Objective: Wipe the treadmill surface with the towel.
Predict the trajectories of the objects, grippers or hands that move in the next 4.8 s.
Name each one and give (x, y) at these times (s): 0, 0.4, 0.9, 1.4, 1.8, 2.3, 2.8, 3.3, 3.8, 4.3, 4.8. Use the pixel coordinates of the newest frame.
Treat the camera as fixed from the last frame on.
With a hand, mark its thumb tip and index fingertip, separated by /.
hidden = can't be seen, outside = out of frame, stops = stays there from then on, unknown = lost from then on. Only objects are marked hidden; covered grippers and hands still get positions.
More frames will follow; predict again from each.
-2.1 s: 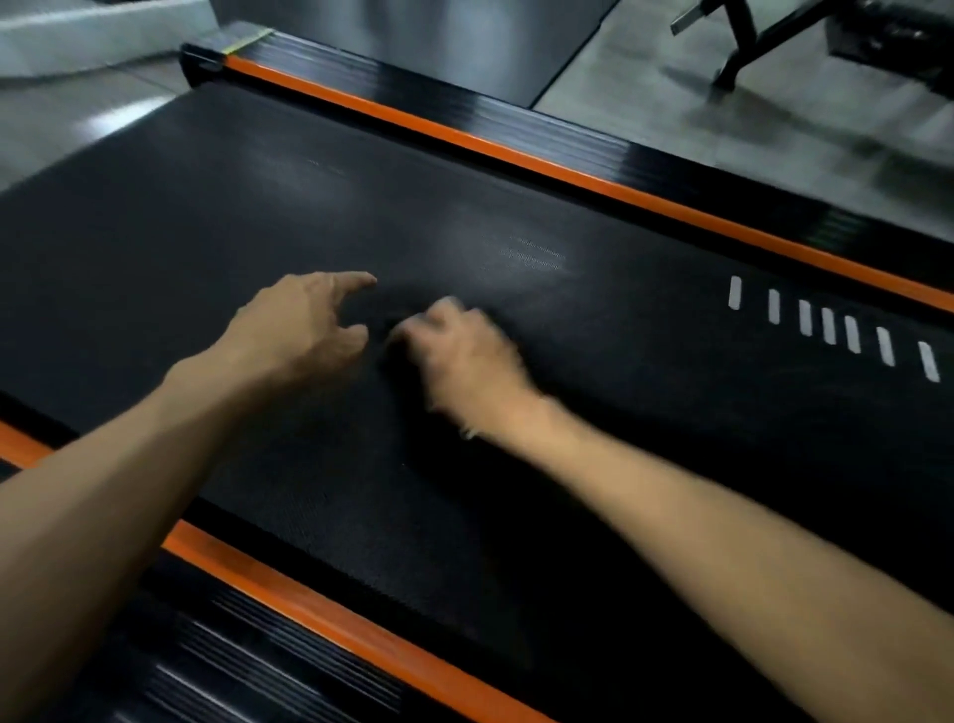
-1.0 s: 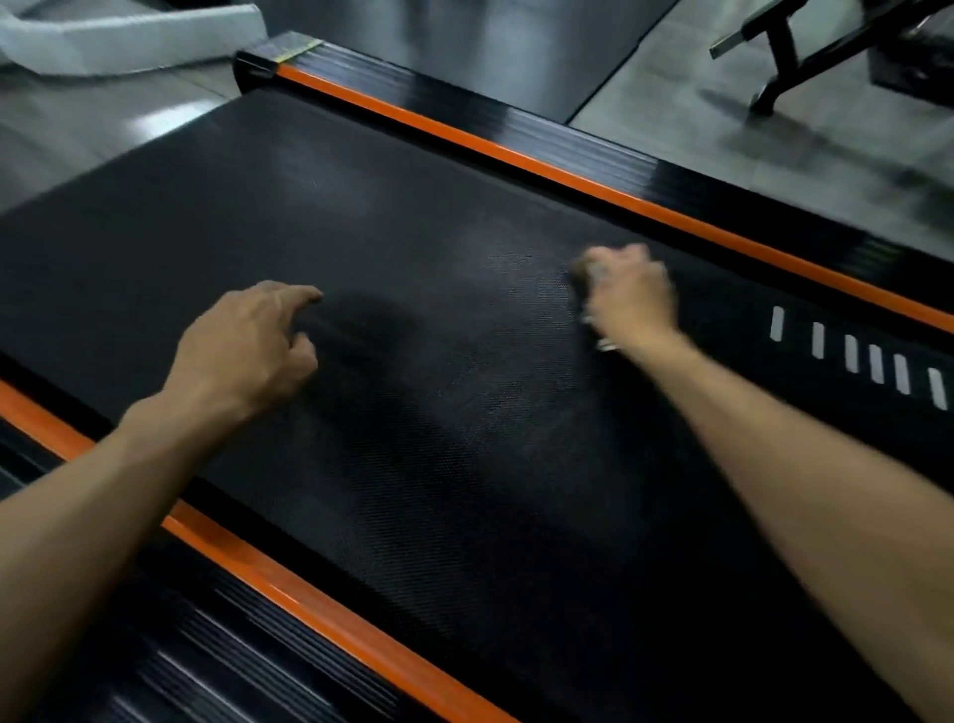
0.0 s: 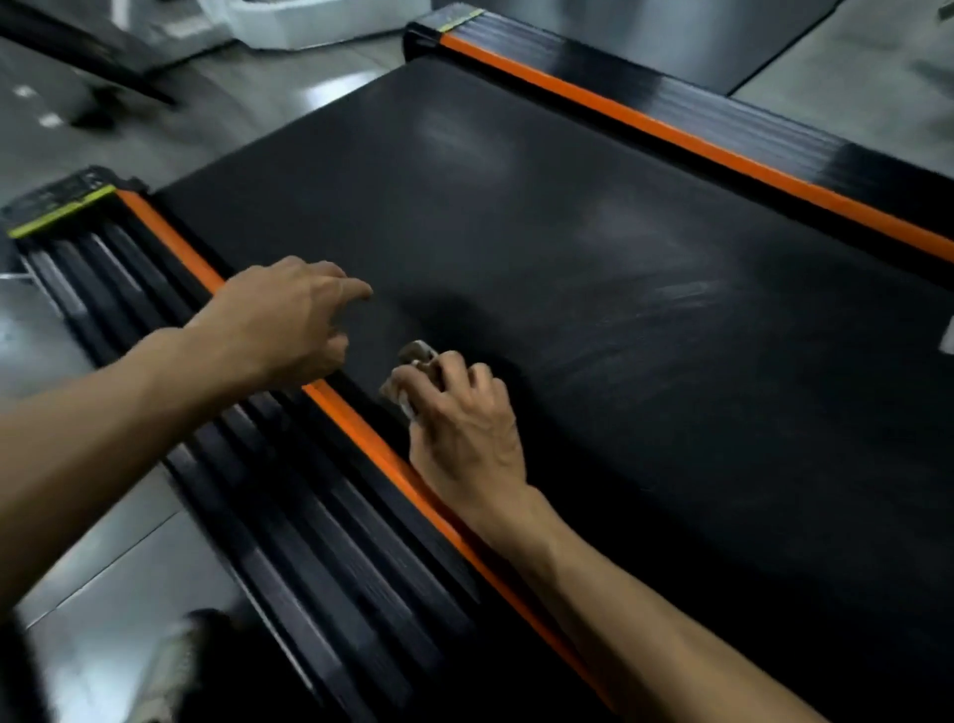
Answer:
brown towel with white trim: (417, 382) (419, 384) (423, 378) (419, 376) (422, 377) (419, 372) (421, 367) (432, 338) (451, 333) (612, 262) (461, 301)
left hand: (346, 324)/(373, 279) (324, 326)/(334, 288) (262, 287)/(264, 249) (268, 297)/(291, 272) (284, 292)/(300, 259) (253, 330)/(283, 300) (281, 295)/(303, 260) (281, 306)/(301, 262) (296, 278)/(306, 269) (388, 304)/(412, 260) (379, 300)/(425, 245)
right hand: (418, 404)/(406, 386) (424, 410)/(408, 370) (428, 407)/(422, 362) (422, 405)/(418, 359) (418, 410)/(422, 363) (415, 410)/(419, 360) (429, 402)/(408, 354) (446, 363)/(465, 322) (479, 351)/(463, 310) (600, 272)/(629, 260) (468, 348)/(465, 296)

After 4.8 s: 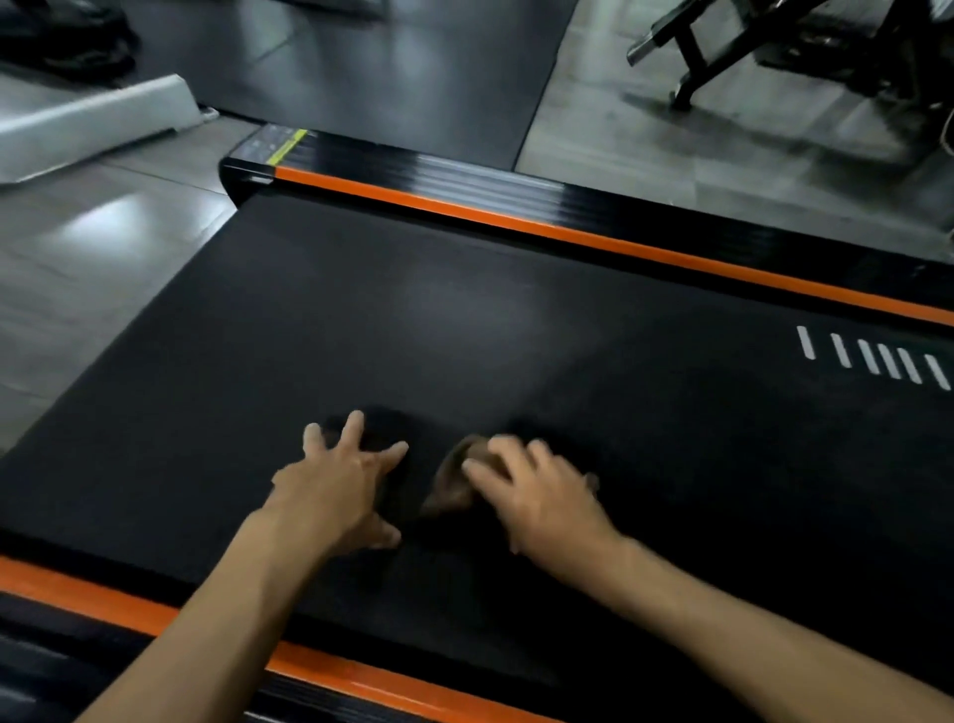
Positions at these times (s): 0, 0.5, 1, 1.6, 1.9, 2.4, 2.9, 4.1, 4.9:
brown towel with white trim: (474, 477) (611, 337) (477, 339) (542, 326) (430, 492) (366, 481) (520, 335) (190, 543) (231, 407)
left hand: (397, 525)/(408, 434) (398, 533)/(408, 432) (398, 535)/(409, 434) (397, 539)/(407, 436) (356, 515)/(367, 428) (255, 487)/(228, 435) (229, 476)/(210, 422) (207, 428)/(191, 371) (139, 405)/(119, 353)
right hand: (504, 524)/(479, 473) (583, 360)/(593, 332) (474, 365)/(476, 350) (523, 349)/(537, 331) (456, 518)/(437, 484) (363, 533)/(357, 493) (505, 357)/(511, 340) (243, 551)/(206, 527) (232, 472)/(220, 436)

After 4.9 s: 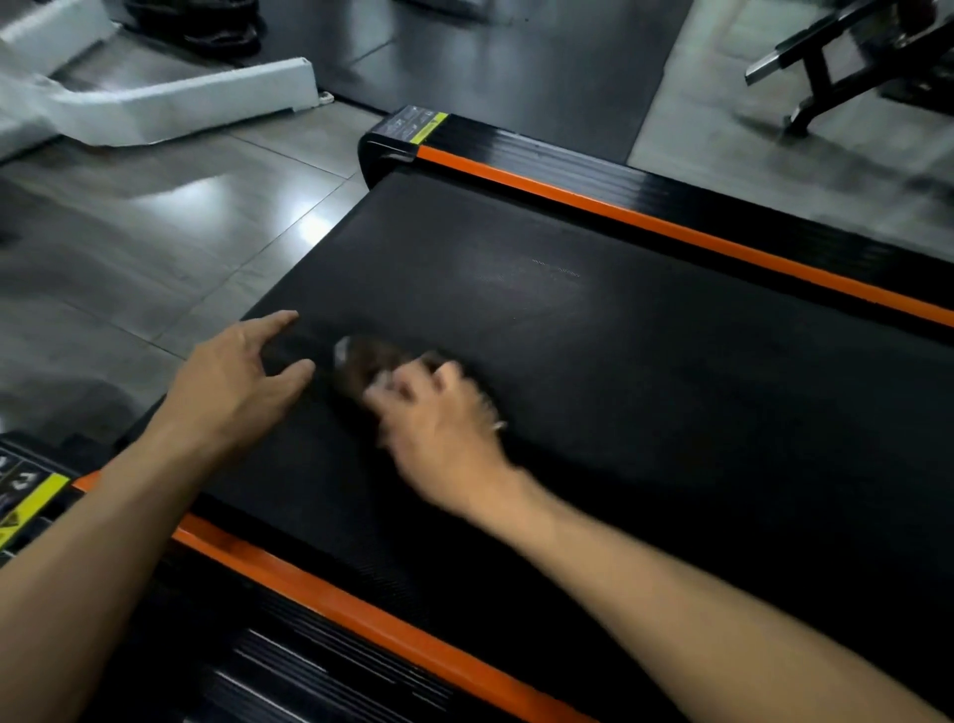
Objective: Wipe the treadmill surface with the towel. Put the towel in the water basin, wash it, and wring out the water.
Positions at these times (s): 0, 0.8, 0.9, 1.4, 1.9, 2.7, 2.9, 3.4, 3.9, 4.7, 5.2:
brown towel with white trim: (388, 380) (493, 275) (322, 334) (506, 263) (479, 254) (549, 286) (505, 306) (318, 424) (158, 497) (189, 465) (189, 463)
left hand: (311, 364)/(294, 308) (278, 370)/(269, 324) (268, 357)/(256, 314) (279, 367)/(272, 316) (303, 403)/(311, 364) (214, 360)/(209, 318) (191, 401)/(184, 350) outside outside outside outside
right hand: (383, 448)/(372, 409) (443, 308)/(456, 294) (322, 374)/(317, 351) (536, 275)/(530, 265) (468, 284)/(474, 264) (560, 306)/(551, 297) (509, 333)/(497, 319) (326, 452)/(293, 428) (138, 532)/(174, 490) (135, 532)/(192, 491) (136, 514)/(195, 494)

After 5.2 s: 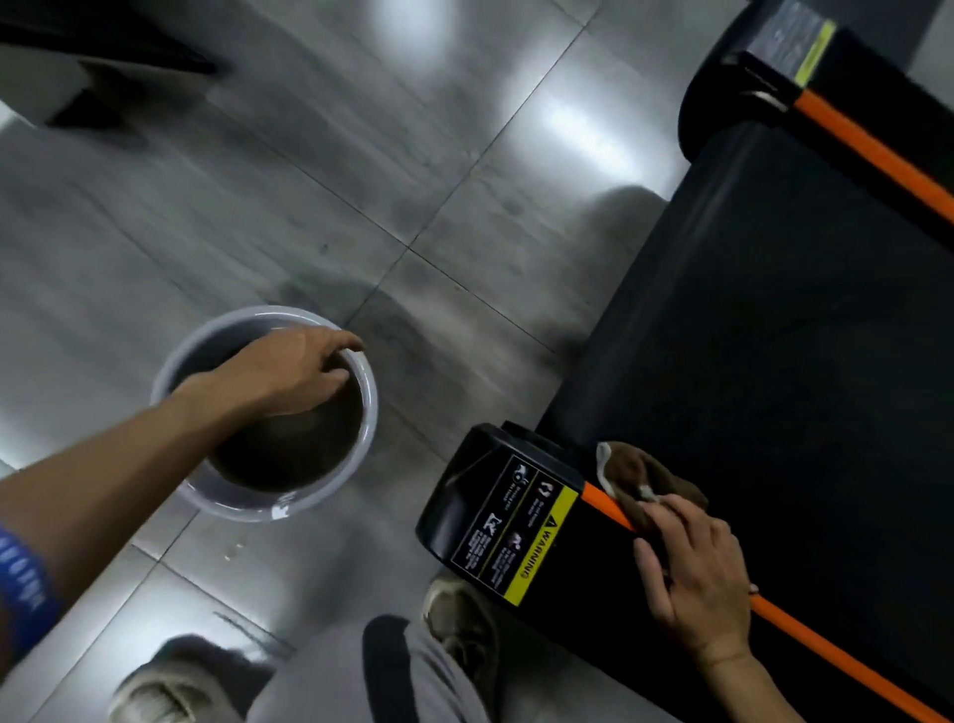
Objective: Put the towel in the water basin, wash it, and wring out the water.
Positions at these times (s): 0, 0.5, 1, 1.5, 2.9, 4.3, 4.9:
brown towel with white trim: (647, 486) (350, 345) (240, 383) (266, 408) (276, 409) (270, 399) (256, 388)
left hand: (341, 370)/(360, 341) (277, 376)/(293, 356) (233, 392)/(214, 392) (273, 435)/(262, 377) (263, 447)/(270, 388) (264, 419)/(262, 382) (247, 386)/(272, 388)
right hand: (641, 533)/(647, 507) (338, 330)/(355, 327) (254, 342)/(244, 351) (289, 414)/(268, 368) (301, 423)/(284, 384) (291, 419)/(277, 382) (233, 388)/(246, 368)

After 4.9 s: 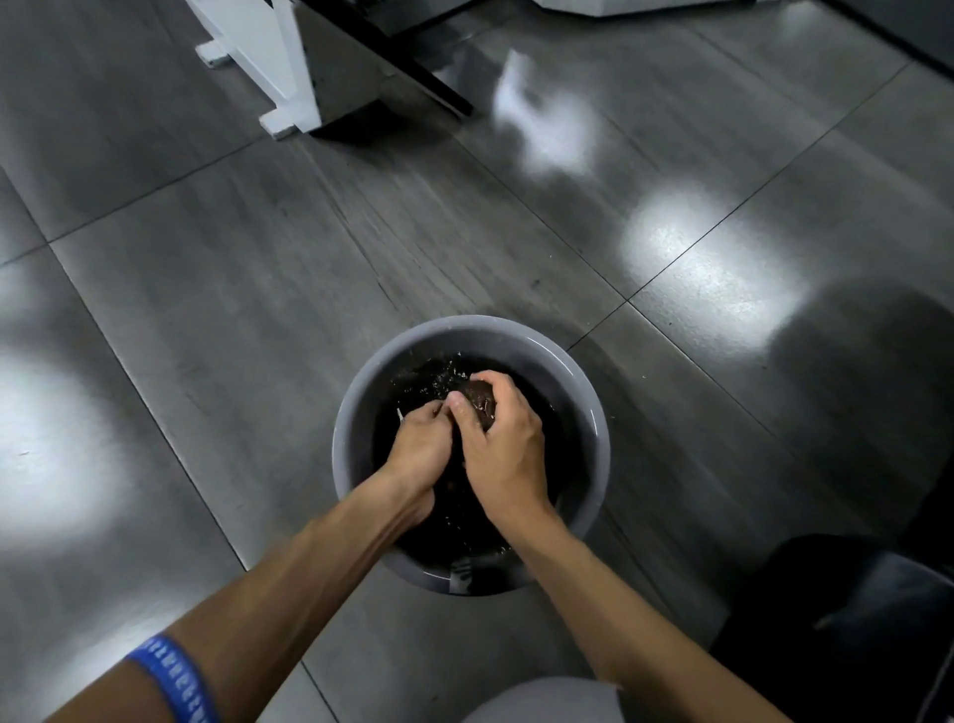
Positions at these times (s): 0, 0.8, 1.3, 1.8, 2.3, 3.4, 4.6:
brown towel with white trim: (471, 405) (480, 447) (477, 417) (489, 403) (475, 426) (491, 427) (514, 310)
left hand: (457, 402)/(483, 412) (461, 491)/(462, 422) (449, 447)/(455, 424) (492, 460)/(502, 358) (486, 457)/(487, 405) (484, 447)/(484, 434) (492, 363)/(511, 282)
right hand: (455, 396)/(470, 378) (499, 463)/(486, 435) (502, 450)/(488, 370) (503, 436)/(495, 387) (514, 414)/(490, 392) (493, 434)/(487, 400) (517, 324)/(521, 297)

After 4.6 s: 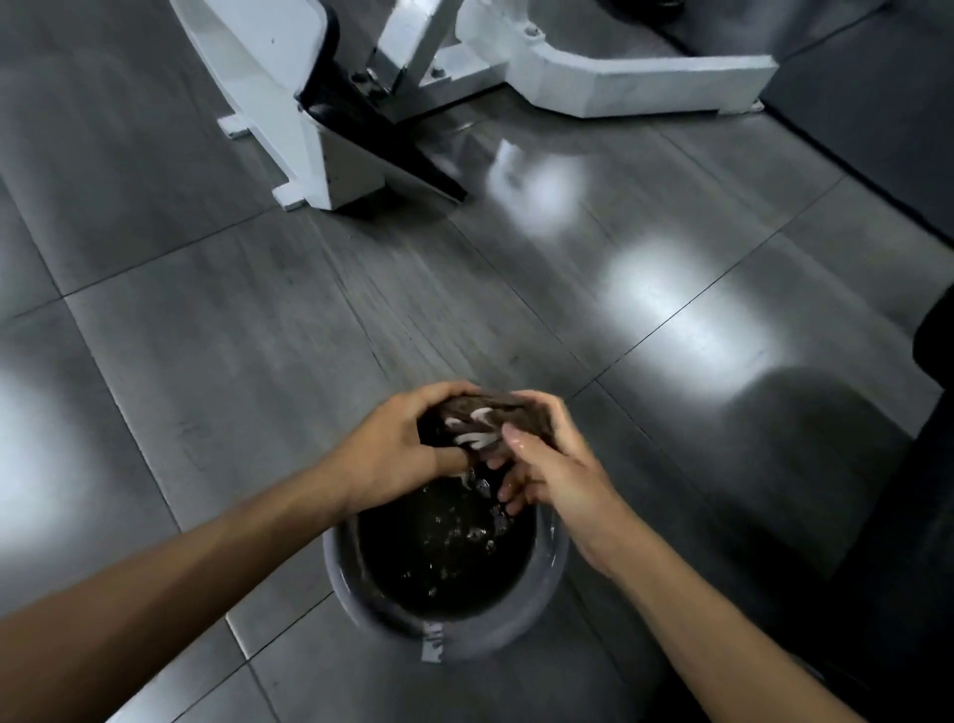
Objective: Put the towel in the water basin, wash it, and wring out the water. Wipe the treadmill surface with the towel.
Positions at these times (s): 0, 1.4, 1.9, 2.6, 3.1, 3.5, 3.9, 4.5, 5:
brown towel with white trim: (492, 422) hidden hidden hidden hidden hidden hidden outside outside

